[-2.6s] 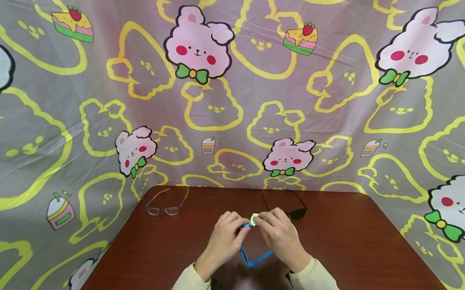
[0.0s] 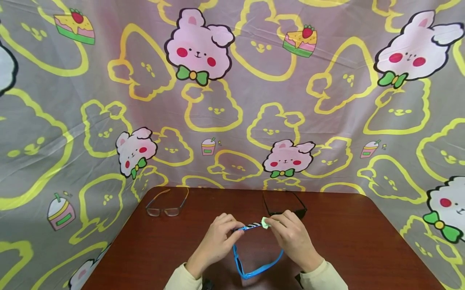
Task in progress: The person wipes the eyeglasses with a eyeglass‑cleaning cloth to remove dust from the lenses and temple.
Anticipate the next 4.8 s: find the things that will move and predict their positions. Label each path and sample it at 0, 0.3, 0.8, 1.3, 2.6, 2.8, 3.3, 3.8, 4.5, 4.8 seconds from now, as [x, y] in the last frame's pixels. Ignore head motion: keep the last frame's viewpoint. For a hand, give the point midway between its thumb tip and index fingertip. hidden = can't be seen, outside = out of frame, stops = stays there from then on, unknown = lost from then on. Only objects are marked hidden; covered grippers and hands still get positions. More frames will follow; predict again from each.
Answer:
blue-framed sunglasses: [238, 257] [237, 256] [236, 257] [236, 258] [218, 243] [216, 236] [215, 221] [212, 218] [209, 214] [208, 211]
light green cleaning cloth: [265, 223] [267, 223] [271, 221] [273, 220] [284, 224] [289, 228] [297, 251] [301, 260] [293, 254] [296, 251]
left hand: [245, 232] [244, 231] [243, 231] [243, 230] [207, 213] [201, 212] [196, 210] [193, 211] [190, 209] [188, 207]
right hand: [266, 222] [268, 222] [272, 221] [275, 220] [282, 225] [283, 227] [282, 233] [283, 237] [288, 233] [286, 230]

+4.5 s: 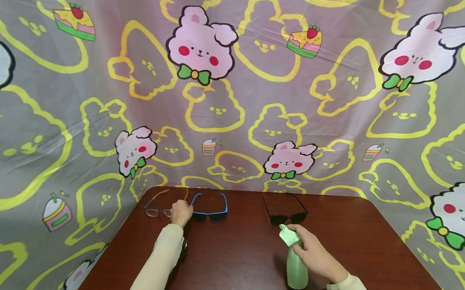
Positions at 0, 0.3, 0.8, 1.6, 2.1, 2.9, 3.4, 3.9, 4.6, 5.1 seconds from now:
black sunglasses: [288, 217] [288, 217] [288, 217] [288, 217] [288, 217] [285, 215] [280, 218] [278, 219] [277, 207] [277, 206]
light green cleaning cloth: [294, 259] [297, 256] [296, 253] [309, 257] [313, 257] [315, 259] [316, 259] [319, 259] [322, 258] [323, 257]
left hand: [189, 210] [188, 208] [190, 201] [252, 222] [265, 215] [270, 219] [266, 224] [263, 223] [262, 209] [257, 207]
right hand: [289, 236] [288, 233] [291, 236] [314, 241] [314, 243] [315, 245] [316, 245] [318, 244] [318, 240] [317, 232]

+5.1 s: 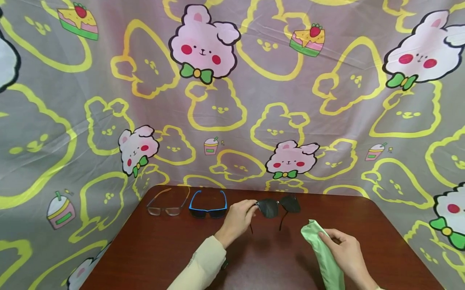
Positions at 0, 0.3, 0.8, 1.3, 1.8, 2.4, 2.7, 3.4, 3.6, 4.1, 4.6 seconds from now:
black sunglasses: [279, 205] [276, 209] [276, 217] [276, 217] [276, 217] [278, 219] [279, 219] [276, 220] [275, 219] stops
light green cleaning cloth: [325, 256] [325, 252] [319, 245] [305, 232] [305, 231] [297, 220] [289, 216] [285, 216] [284, 217] [286, 219] [288, 220]
left hand: [259, 206] [254, 210] [252, 217] [252, 217] [252, 216] [254, 216] [254, 216] [255, 215] [255, 215] [253, 213] [251, 212]
right hand: [319, 232] [322, 227] [313, 220] [302, 223] [302, 223] [299, 225] [295, 224] [289, 224] [288, 225] [289, 229] [292, 230]

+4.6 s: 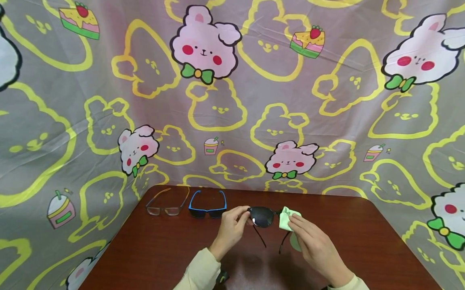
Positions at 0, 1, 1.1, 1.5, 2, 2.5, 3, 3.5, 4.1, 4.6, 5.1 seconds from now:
black sunglasses: [275, 215] [279, 217] [280, 218] [280, 219] [278, 220] [278, 222] [277, 224] [273, 227] [272, 230] stops
left hand: [252, 212] [255, 214] [255, 214] [257, 215] [258, 216] stops
right hand: [292, 230] [297, 223] [297, 223] [293, 222] [290, 222] [286, 219] [280, 222] [274, 223] [270, 225] stops

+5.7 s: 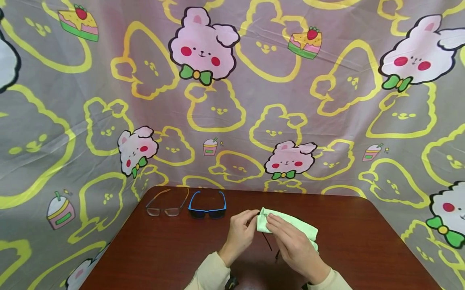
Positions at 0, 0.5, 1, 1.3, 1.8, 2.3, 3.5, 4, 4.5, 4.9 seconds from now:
black sunglasses: [272, 234] [277, 214] [270, 214] [265, 214] [269, 218] [271, 221] [271, 226] stops
light green cleaning cloth: [287, 221] [283, 224] [295, 247] [305, 246] [299, 245] [298, 247] [296, 240] [293, 235] [293, 223] [292, 225]
left hand: [261, 215] [257, 213] [246, 211] [242, 212] [244, 215] [246, 217] [248, 217] [249, 220] [249, 220] [247, 227]
right hand: [270, 230] [273, 236] [293, 223] [303, 221] [297, 219] [297, 217] [299, 217] [299, 219] [294, 226] [293, 229]

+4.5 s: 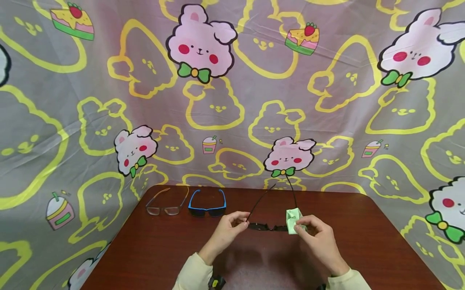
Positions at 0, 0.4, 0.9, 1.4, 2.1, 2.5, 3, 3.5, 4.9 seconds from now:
black sunglasses: [272, 227] [271, 228] [270, 227] [272, 227] [272, 229] [273, 228] [274, 232] [276, 232] [273, 239]
light green cleaning cloth: [294, 222] [293, 223] [294, 223] [295, 223] [296, 225] [296, 222] [299, 218] [302, 216] [312, 212]
left hand: [249, 220] [248, 226] [248, 224] [251, 222] [253, 224] [254, 227] [255, 230] [256, 232] [255, 236]
right hand: [295, 225] [294, 228] [295, 227] [297, 229] [299, 228] [300, 226] [303, 222] [306, 220] [318, 215]

